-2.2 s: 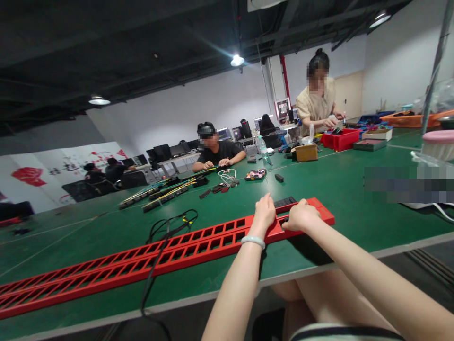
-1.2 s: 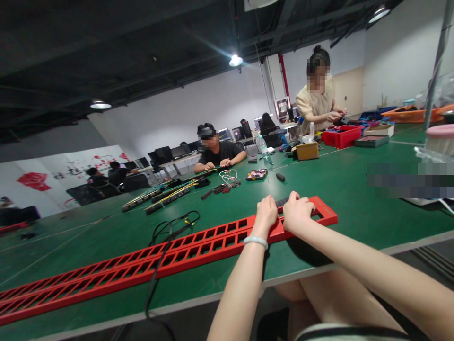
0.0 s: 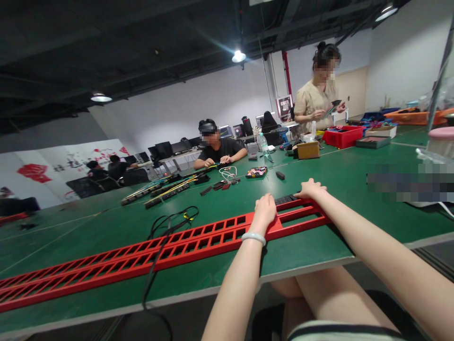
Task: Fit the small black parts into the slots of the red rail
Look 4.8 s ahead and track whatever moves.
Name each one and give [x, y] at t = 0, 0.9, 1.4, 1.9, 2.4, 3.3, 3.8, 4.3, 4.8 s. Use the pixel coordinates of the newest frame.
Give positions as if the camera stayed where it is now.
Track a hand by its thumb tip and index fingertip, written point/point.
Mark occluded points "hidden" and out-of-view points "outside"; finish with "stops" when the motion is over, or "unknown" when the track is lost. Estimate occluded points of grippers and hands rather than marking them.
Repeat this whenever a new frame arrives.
flat black plastic strip: [299, 196] [314, 191] stops
small black plastic part: hidden hidden [273, 193] [272, 190] [272, 195] [278, 204] stops
left hand: [271, 196]/[273, 194] [271, 197]/[274, 195] [268, 191]/[264, 186] [281, 192]/[280, 186] [280, 197]/[279, 193] [276, 200]/[274, 197] stops
right hand: [294, 195]/[304, 188] [271, 202]/[281, 195] [271, 197]/[271, 182] [274, 201]/[268, 187] [282, 204]/[270, 194] [283, 208]/[279, 202] [284, 213]/[280, 201] stops

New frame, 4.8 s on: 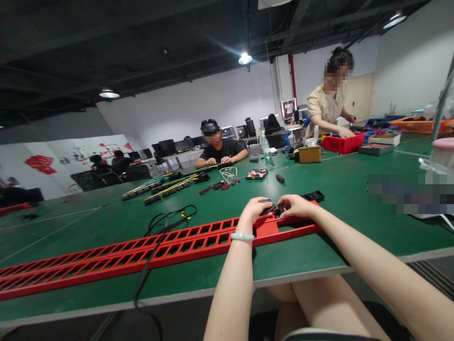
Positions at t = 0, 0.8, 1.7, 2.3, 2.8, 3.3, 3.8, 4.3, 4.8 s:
small black plastic part: [277, 209] [277, 209] [276, 211] [277, 211] [276, 211] [269, 202] [275, 203] [284, 204] [282, 210]
right hand: [281, 219]/[278, 207] [282, 218]/[277, 208] [282, 219]/[277, 211] [282, 218]/[278, 210] [283, 215]/[280, 214] [279, 215]/[270, 196] [279, 214]/[272, 201] [285, 212]/[281, 200] [286, 216]/[282, 205]

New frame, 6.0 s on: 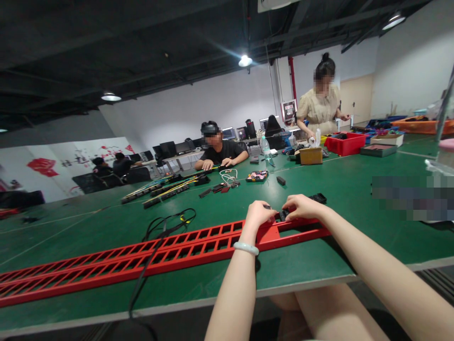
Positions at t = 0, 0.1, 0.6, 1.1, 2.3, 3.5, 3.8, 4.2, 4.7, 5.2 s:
small black plastic part: [283, 214] [283, 214] [283, 214] [283, 215] [281, 215] [282, 214] [274, 203] stops
left hand: [276, 213]/[273, 216] [276, 213]/[273, 215] [275, 213]/[273, 216] [274, 213]/[272, 218] [275, 213]/[272, 216] [279, 210]/[273, 212] [278, 204]/[277, 203] stops
right hand: [287, 221]/[282, 211] [287, 221]/[282, 212] [287, 220]/[282, 212] [288, 220]/[283, 213] [287, 221]/[282, 213] [288, 218]/[280, 209] [280, 219]/[270, 201] [280, 218]/[270, 203] [280, 217]/[273, 204] [279, 220]/[274, 206]

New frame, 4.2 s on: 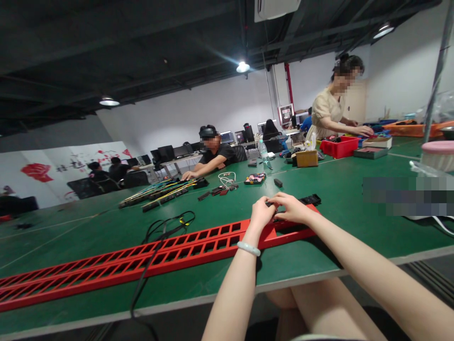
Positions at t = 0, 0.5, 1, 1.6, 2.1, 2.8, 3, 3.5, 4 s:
small black plastic part: [270, 203] [271, 203] [271, 204] [283, 208] [286, 212] stops
left hand: [276, 205]/[273, 204] [277, 205]/[275, 205] [276, 204]/[275, 205] [278, 208]/[275, 210] [280, 214]/[278, 213] [284, 216]/[281, 211] stops
right hand: [276, 217]/[267, 203] [277, 217]/[269, 205] [275, 219]/[270, 207] [285, 216]/[283, 205] [292, 219]/[287, 207] [290, 220]/[285, 210] stops

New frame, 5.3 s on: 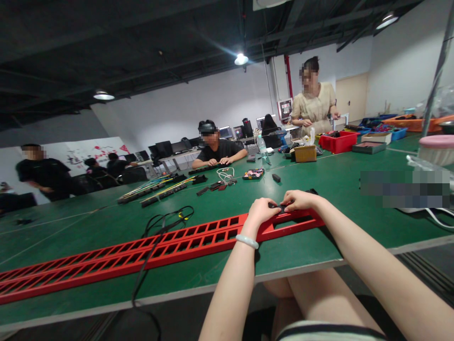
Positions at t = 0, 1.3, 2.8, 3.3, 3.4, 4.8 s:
small black plastic part: [282, 206] [273, 198] [289, 204] stops
left hand: [281, 210]/[278, 207] [271, 199]/[269, 188] [280, 208]/[280, 204] [283, 211]/[283, 208] stops
right hand: [287, 212]/[282, 207] [276, 210]/[266, 198] [294, 211]/[291, 200] [291, 214]/[289, 202] stops

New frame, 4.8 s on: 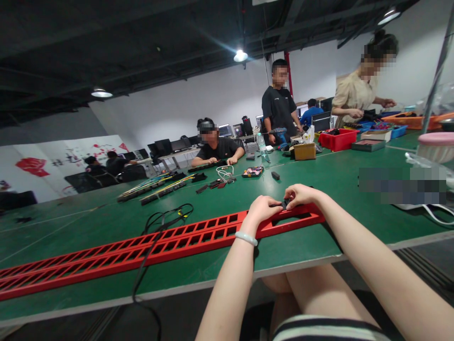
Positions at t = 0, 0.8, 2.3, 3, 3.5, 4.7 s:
small black plastic part: [285, 203] [285, 203] [283, 202] [273, 196] [281, 191] [290, 200]
left hand: [283, 209]/[283, 205] [282, 209]/[282, 205] [281, 208]/[280, 199] [272, 200]/[267, 182] [275, 198]/[275, 188] [285, 209]/[292, 208]
right hand: [289, 210]/[287, 201] [289, 211]/[287, 203] [288, 206]/[283, 201] [275, 206]/[268, 193] [280, 198]/[277, 187] [294, 209]/[288, 201]

